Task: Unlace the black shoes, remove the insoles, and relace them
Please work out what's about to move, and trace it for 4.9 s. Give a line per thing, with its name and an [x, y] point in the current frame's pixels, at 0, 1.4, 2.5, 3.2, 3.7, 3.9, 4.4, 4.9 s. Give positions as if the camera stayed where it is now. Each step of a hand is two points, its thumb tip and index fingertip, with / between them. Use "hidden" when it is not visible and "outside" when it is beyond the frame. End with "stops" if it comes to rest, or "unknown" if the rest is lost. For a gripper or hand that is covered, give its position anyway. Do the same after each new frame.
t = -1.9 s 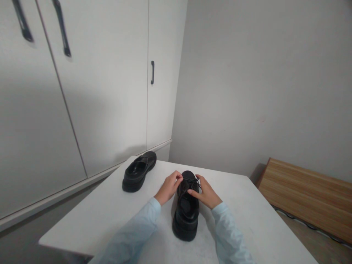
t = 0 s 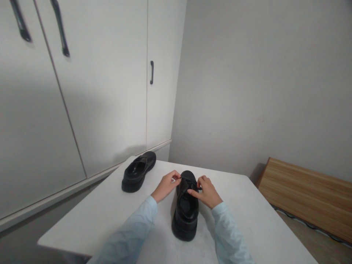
left hand: [181, 180]/[180, 180] [180, 176]/[180, 176] [180, 181]/[180, 181] [178, 174]/[177, 175] [178, 172]/[176, 174] [178, 173]/[176, 174] [181, 182]/[178, 181] [176, 179]/[177, 179]
right hand: [189, 190]/[198, 189] [189, 190]/[196, 183] [189, 190]/[192, 182] [189, 191]/[191, 180] [189, 191]/[191, 178] [189, 190]/[192, 175] stops

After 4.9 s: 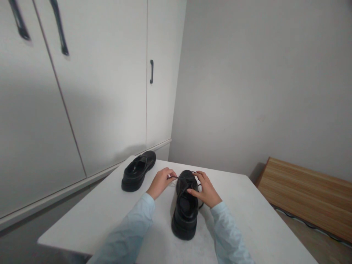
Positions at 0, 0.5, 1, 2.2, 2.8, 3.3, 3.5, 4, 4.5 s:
black shoelace: [185, 179] [182, 178] [182, 177] [197, 178] [201, 181] [198, 182] [193, 181] [186, 179] [181, 172]
left hand: [176, 178]/[176, 179] [171, 171]/[172, 170] [174, 170]/[173, 168] [182, 183]/[186, 173] [179, 177]/[180, 171] [180, 177]/[180, 176] [180, 177]/[180, 177] [181, 177]/[179, 178] [174, 168]/[173, 171]
right hand: [189, 190]/[192, 174] [189, 189]/[192, 174] [190, 187]/[190, 174] [200, 175]/[198, 177] [206, 174]/[206, 172] [190, 184]/[194, 170] [187, 188]/[190, 174] [187, 190]/[189, 181] [188, 190]/[192, 183]

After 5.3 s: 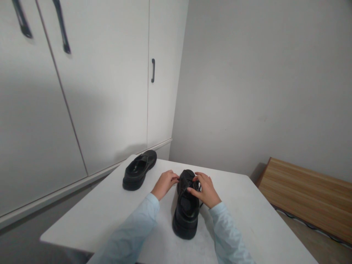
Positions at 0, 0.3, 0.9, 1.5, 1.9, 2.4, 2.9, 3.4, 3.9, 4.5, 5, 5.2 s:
black shoelace: [184, 177] [182, 178] [178, 174] [178, 172] [177, 174] [179, 176] [179, 179] [179, 177] [178, 176] [176, 173] [174, 170] [173, 168]
left hand: [179, 181]/[180, 180] [175, 177]/[177, 178] [172, 172]/[171, 173] [172, 166]/[167, 168] [170, 165]/[168, 167] [178, 173]/[176, 173] [178, 180]/[179, 180] [175, 177]/[177, 175] [173, 174]/[175, 175] [169, 169]/[172, 169] [167, 166]/[169, 166] [166, 165]/[168, 164]
right hand: [189, 189]/[193, 182] [189, 189]/[193, 182] [189, 189]/[194, 182] [189, 189]/[194, 182] [190, 189]/[194, 182] [189, 189]/[193, 182] [189, 189]/[194, 182] [189, 189]/[193, 178] [200, 179]/[196, 177] [205, 176]/[200, 176] [193, 183]/[196, 173] [190, 189]/[194, 174]

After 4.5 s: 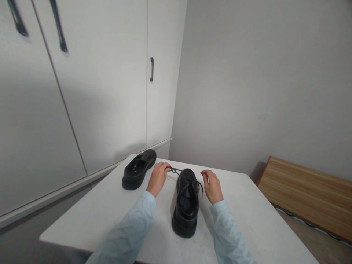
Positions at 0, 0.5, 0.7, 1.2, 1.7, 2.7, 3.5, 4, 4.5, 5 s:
black shoelace: [176, 172] [174, 169] [173, 167] [170, 165] [167, 163] [168, 166] [170, 178] [170, 177] [165, 171] [166, 172]
left hand: [169, 168]/[172, 168] [166, 165]/[169, 165] [165, 164]/[168, 163] [160, 163]/[163, 162] [151, 158]/[151, 157] [166, 163]/[165, 162] [164, 182]/[165, 179] [163, 176]/[165, 177] [159, 175]/[165, 171] [161, 173]/[167, 166]
right hand: [205, 175]/[200, 175] [193, 182]/[195, 172] [190, 188]/[194, 173] [190, 188]/[195, 172] [191, 188]/[195, 173] [190, 188]/[194, 173] stops

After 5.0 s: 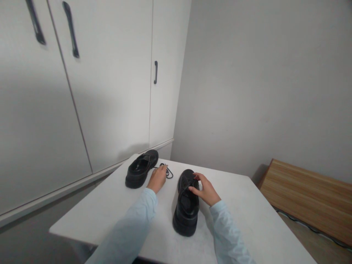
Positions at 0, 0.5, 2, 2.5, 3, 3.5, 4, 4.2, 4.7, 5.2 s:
gray felt insole: [186, 203] [186, 203] hidden hidden hidden [190, 202] [189, 196] stops
left hand: [163, 173]/[168, 166] [184, 177]/[186, 173] [192, 200]/[190, 200] unknown
right hand: [190, 188]/[192, 175] [191, 187]/[192, 175] [198, 185]/[193, 177] [198, 185]/[194, 177] [198, 184]/[193, 178] [196, 184]/[192, 178] [196, 194]/[192, 182] [196, 199]/[191, 186] [196, 192]/[195, 189] [192, 202]/[192, 184]

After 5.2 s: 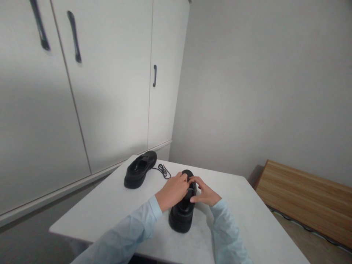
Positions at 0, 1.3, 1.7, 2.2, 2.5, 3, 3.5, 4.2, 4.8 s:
gray felt insole: [187, 194] [185, 197] [183, 200] [180, 203] [178, 205] [176, 205] [173, 208] [167, 213] [155, 226]
left hand: [187, 190]/[186, 189] [179, 196]/[183, 199] [171, 202]/[179, 204] [169, 208]/[174, 213] [180, 199]/[179, 200] [183, 198]/[175, 192] [177, 194]/[173, 196] [171, 195]/[165, 200] [166, 200]/[157, 210]

